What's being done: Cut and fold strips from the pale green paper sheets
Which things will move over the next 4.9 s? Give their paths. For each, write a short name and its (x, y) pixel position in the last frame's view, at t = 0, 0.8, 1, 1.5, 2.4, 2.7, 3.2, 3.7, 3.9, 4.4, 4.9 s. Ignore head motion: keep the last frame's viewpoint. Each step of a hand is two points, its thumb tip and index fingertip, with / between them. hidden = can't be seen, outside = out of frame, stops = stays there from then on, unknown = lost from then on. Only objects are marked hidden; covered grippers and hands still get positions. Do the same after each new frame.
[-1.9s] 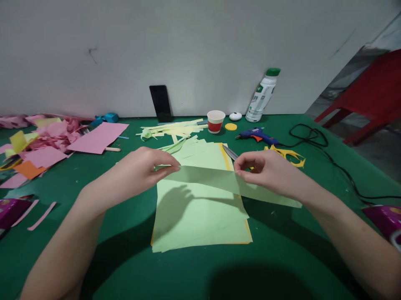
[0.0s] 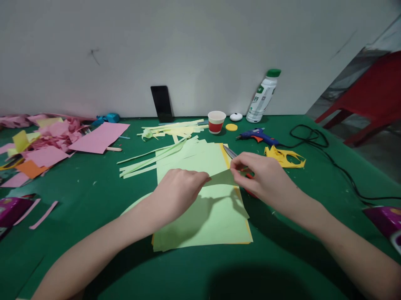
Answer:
folded pale green paper sheet: (204, 183) (197, 197) (200, 199) (206, 211) (203, 214) (204, 216) (194, 210) (195, 204) (195, 213) (211, 200) (213, 187)
left hand: (198, 180)/(202, 187) (213, 185)/(193, 190) (214, 186)/(194, 192) (211, 194)/(205, 209) (215, 198)/(198, 211) (215, 198)/(197, 212) (213, 193)/(188, 204) (213, 190)/(194, 205) (216, 195)/(205, 209) (209, 191)/(217, 195) (199, 179)/(203, 184)
right hand: (235, 171)/(235, 177) (242, 160)/(241, 165) (238, 161)/(235, 161) (216, 189)/(215, 194) (220, 190)/(217, 191) (222, 189)/(221, 195) (239, 164)/(239, 169) (261, 144)/(259, 148) (236, 174)/(233, 175) (225, 190)/(232, 203) (226, 185)/(232, 198)

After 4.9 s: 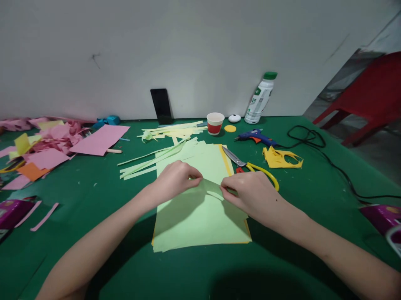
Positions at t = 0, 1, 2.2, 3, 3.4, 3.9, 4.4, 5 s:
folded pale green paper sheet: (212, 187) (217, 170) (202, 198) (187, 173) (205, 178) (206, 183) (199, 199) (198, 190)
left hand: (198, 180)/(202, 184) (197, 158)/(199, 165) (199, 176)/(198, 182) (201, 166)/(219, 164) (222, 200)/(222, 150) (196, 182)/(213, 177) (222, 205)/(221, 199) (203, 181)/(202, 187)
right hand: (224, 185)/(231, 198) (226, 163)/(220, 157) (229, 163)/(222, 158) (219, 191)/(225, 207) (224, 204)/(195, 202) (239, 187)/(247, 181) (229, 199)/(222, 206) (254, 162)/(256, 170)

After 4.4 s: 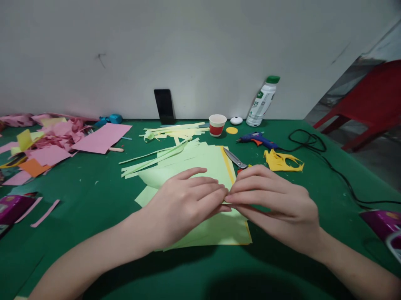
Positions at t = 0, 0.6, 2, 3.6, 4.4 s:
folded pale green paper sheet: (204, 198) (202, 190) (231, 176) (264, 188) (238, 192)
left hand: (226, 205)/(224, 199) (208, 181)/(205, 187) (192, 162)/(190, 172) (188, 157)/(189, 160) (206, 178)/(209, 182)
right hand: (233, 200)/(226, 206) (258, 164)/(260, 171) (245, 169)/(242, 176) (249, 175)/(248, 186) (234, 184)/(233, 192)

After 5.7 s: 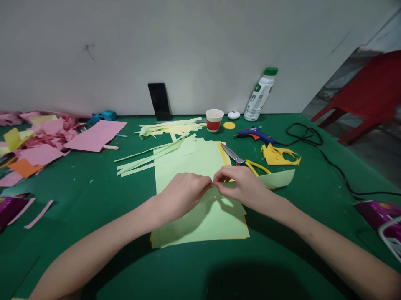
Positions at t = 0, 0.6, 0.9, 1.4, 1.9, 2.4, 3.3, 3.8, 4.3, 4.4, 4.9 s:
folded pale green paper sheet: (216, 188) (210, 176) (209, 184) (200, 191) (198, 175) (200, 179) (201, 194) (200, 178) (205, 179) (209, 182) (216, 176)
left hand: (204, 186)/(204, 193) (190, 173)/(190, 182) (202, 184)/(200, 180) (200, 182)/(198, 192) (198, 175)/(193, 185) (202, 176)/(199, 182) (212, 186)/(196, 198) (203, 177)/(186, 189) (203, 174)/(203, 174) (207, 176)/(211, 174) (196, 168)/(201, 172)
right hand: (218, 184)/(216, 187) (233, 165)/(233, 169) (227, 178)/(227, 183) (224, 175)/(224, 179) (248, 150)/(247, 154) (227, 173)/(222, 173) (221, 179)/(220, 184) (249, 149)/(250, 152) (234, 168)/(231, 171) (228, 175)/(224, 180) (236, 172)/(228, 178)

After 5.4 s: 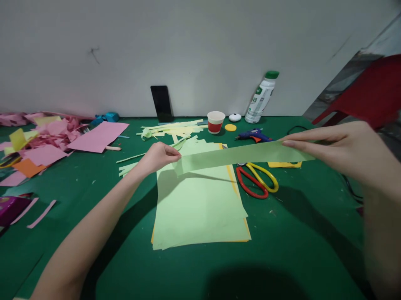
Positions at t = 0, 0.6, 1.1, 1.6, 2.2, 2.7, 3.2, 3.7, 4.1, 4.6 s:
folded pale green paper sheet: (236, 156) (239, 166) (214, 159) (228, 170) (229, 177) (214, 175) (204, 190) (198, 180) (198, 210) (196, 222)
left hand: (180, 157)/(182, 160) (210, 179)/(213, 150) (217, 183)/(214, 149) (225, 184)/(226, 159) (234, 211)/(230, 160) (204, 166)/(209, 170) (203, 184)/(208, 183) (226, 195)/(225, 152) (220, 187)/(229, 171) (225, 194)/(225, 203)
right hand: (287, 145)/(280, 141) (263, 152)/(262, 153) (296, 115)/(244, 131) (221, 178)/(215, 157) (216, 186)/(212, 157) (222, 169)/(215, 155) (240, 153)/(236, 149) (222, 178)/(236, 188) (229, 177)/(232, 168) (227, 188)/(224, 197)

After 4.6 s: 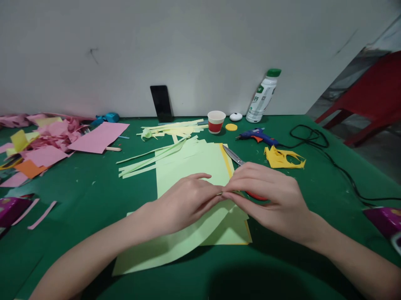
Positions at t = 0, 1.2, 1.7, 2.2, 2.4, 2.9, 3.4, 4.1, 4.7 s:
folded pale green paper sheet: (194, 227) (209, 196) (221, 185) (218, 192) (219, 194) (235, 181) (230, 195) (229, 187) (236, 182)
left hand: (225, 197)/(225, 206) (206, 188)/(203, 200) (172, 154)/(181, 156) (212, 185)/(217, 188) (213, 185)/(216, 188) (183, 156)/(183, 160) (220, 188)/(223, 189) (205, 175)/(209, 176) (174, 153)/(177, 156)
right hand: (227, 191)/(223, 201) (222, 187)/(218, 191) (226, 178)/(221, 184) (219, 184)/(215, 189) (220, 185)/(218, 193) (237, 173)/(232, 180) (224, 186)/(221, 191) (228, 181)/(225, 188) (235, 173)/(234, 181)

